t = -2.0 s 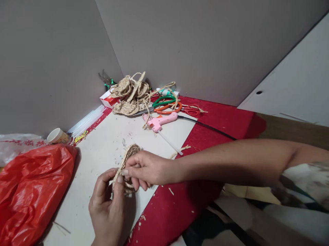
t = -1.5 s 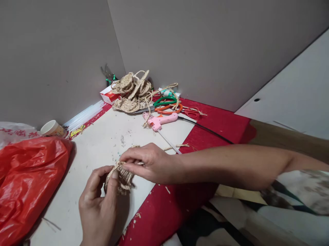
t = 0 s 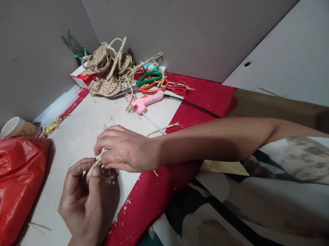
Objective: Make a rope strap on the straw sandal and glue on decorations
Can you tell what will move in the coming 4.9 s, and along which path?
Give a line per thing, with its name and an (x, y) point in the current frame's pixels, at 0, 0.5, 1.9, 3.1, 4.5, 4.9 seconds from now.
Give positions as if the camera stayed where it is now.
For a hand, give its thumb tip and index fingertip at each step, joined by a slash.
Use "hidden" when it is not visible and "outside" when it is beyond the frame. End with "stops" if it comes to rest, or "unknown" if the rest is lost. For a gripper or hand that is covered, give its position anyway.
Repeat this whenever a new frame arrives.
woven straw sandal: (104, 172) (105, 173) (111, 164) (111, 167) (112, 177) (113, 178)
braided straw rope: (96, 165) (99, 166) (107, 171) (108, 171) (115, 192) (146, 215)
left hand: (98, 169)/(93, 166) (100, 171)/(95, 167) (108, 179)/(109, 169) (109, 176)/(109, 171) (107, 177)/(103, 173) (110, 181)/(107, 178)
right hand: (104, 166)/(103, 165) (104, 165)/(107, 165) (111, 172)/(109, 171) (113, 170)/(109, 169) (118, 168)/(104, 172) (113, 181)/(108, 174)

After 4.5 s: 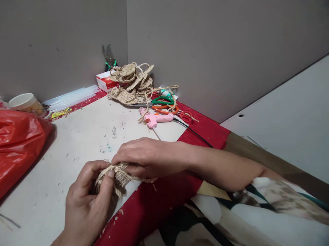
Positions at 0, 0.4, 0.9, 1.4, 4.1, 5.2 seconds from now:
woven straw sandal: (118, 176) (119, 177) (124, 178) (137, 176) (145, 179) (134, 179)
braided straw rope: (118, 191) (148, 221) (135, 233) (167, 218) (181, 239) (152, 217)
left hand: (112, 175)/(109, 170) (114, 179)/(112, 175) (117, 177)/(115, 174) (121, 186)/(120, 177) unknown
right hand: (127, 168)/(113, 168) (121, 179)/(115, 171) (127, 172)/(116, 167) (127, 174)/(124, 174) (131, 179)/(131, 180) (118, 162)/(123, 162)

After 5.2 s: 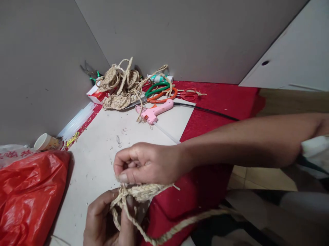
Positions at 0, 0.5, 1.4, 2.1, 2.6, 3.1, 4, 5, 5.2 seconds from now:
woven straw sandal: (140, 193) (149, 192) (147, 203) (128, 214) (128, 219) (129, 216) (123, 199) (129, 200) (129, 211)
braided straw rope: (167, 236) (173, 239) outside (183, 222) (189, 211) (192, 215) (190, 214) (180, 208) (182, 217)
left hand: (127, 199)/(116, 196) (126, 201)/(119, 195) (118, 220)/(105, 203) (121, 205)/(102, 197) (125, 211)/(104, 209) (125, 211)/(113, 216) (121, 212)/(112, 209) (116, 206)/(107, 193) (118, 206)/(107, 198)
right hand: (118, 182)/(122, 180) (125, 198)/(117, 183) (119, 217)/(120, 205) (135, 212)/(139, 210) (147, 217)/(156, 225) (149, 229)/(157, 229) (137, 210)/(149, 211) (127, 192)/(109, 192) (129, 200)/(109, 205)

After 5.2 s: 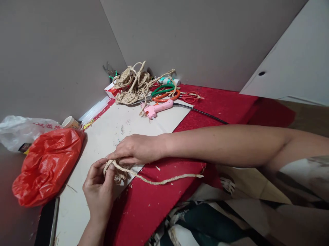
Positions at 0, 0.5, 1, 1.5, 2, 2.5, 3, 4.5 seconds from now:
woven straw sandal: (120, 171) (117, 160) (117, 160) (121, 162) (122, 162) (121, 162) (124, 169) (124, 175)
braided straw rope: (156, 183) (148, 164) (145, 166) (140, 186) (138, 191) (137, 190) (136, 195) (140, 194)
left hand: (113, 164)/(107, 160) (92, 161)/(97, 152) (113, 162)/(104, 151) (110, 163)/(101, 160) (111, 161)/(107, 159) (107, 161)/(105, 158) (108, 161)/(108, 160) (110, 163)/(110, 161)
right hand: (121, 164)/(107, 164) (112, 149)/(109, 149) (111, 152)/(117, 148) (118, 155)/(118, 151) (118, 153)/(119, 151) (118, 153)/(119, 152) (116, 159)/(118, 159) (110, 167)/(117, 168)

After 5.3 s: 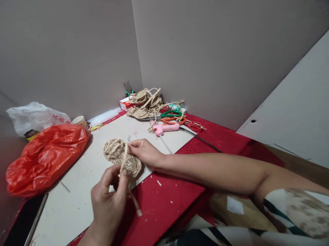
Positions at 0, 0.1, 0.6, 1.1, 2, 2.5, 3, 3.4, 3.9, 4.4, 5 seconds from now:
woven straw sandal: (123, 157) (123, 157) (123, 159) (122, 158) (123, 153) (123, 152) (123, 152) (124, 151) (122, 151) (120, 151) (118, 153)
braided straw rope: (126, 179) (118, 165) (112, 159) (112, 158) (111, 155) (109, 156) (110, 154) (111, 152) (110, 152) (106, 153) (105, 153)
left hand: (125, 172)/(124, 169) (118, 170)/(116, 165) (109, 167)/(110, 162) (108, 168)/(110, 162) (111, 161)/(107, 156) (108, 163)/(103, 158) (110, 160)/(106, 156) (111, 158)/(106, 154) (109, 156)/(104, 155) (104, 155)/(103, 154) (104, 155)/(102, 152)
right hand: (120, 151)/(126, 154) (121, 148)/(127, 153) (123, 149)/(125, 153) (122, 150)/(124, 153) (123, 145)/(126, 150) (126, 144)/(129, 149) (126, 145)/(131, 150) (126, 143)/(129, 148) (126, 144)/(129, 148) (126, 143)/(130, 148) (125, 149)/(132, 154)

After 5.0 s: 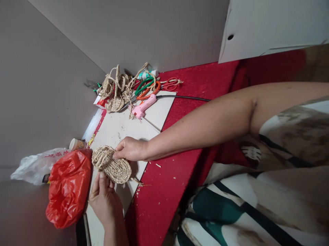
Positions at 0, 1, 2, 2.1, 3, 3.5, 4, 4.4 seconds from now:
woven straw sandal: (112, 164) (111, 167) (113, 170) (113, 171) (114, 174) stops
braided straw rope: (102, 170) (103, 175) (117, 183) (121, 182) (124, 182) (124, 188) stops
left hand: (101, 173)/(101, 170) (104, 178)/(99, 178) (104, 181)/(102, 183) (104, 181)/(103, 184) (108, 180)/(109, 182) (107, 180)/(110, 180) (107, 180)/(106, 176) (106, 179)/(105, 177)
right hand: (113, 158)/(120, 161) (113, 159)/(118, 162) (113, 163)/(120, 167) (113, 164)/(119, 168) (108, 173)/(120, 170) (106, 176)/(117, 171) (107, 174)/(119, 170) (107, 172)/(111, 160)

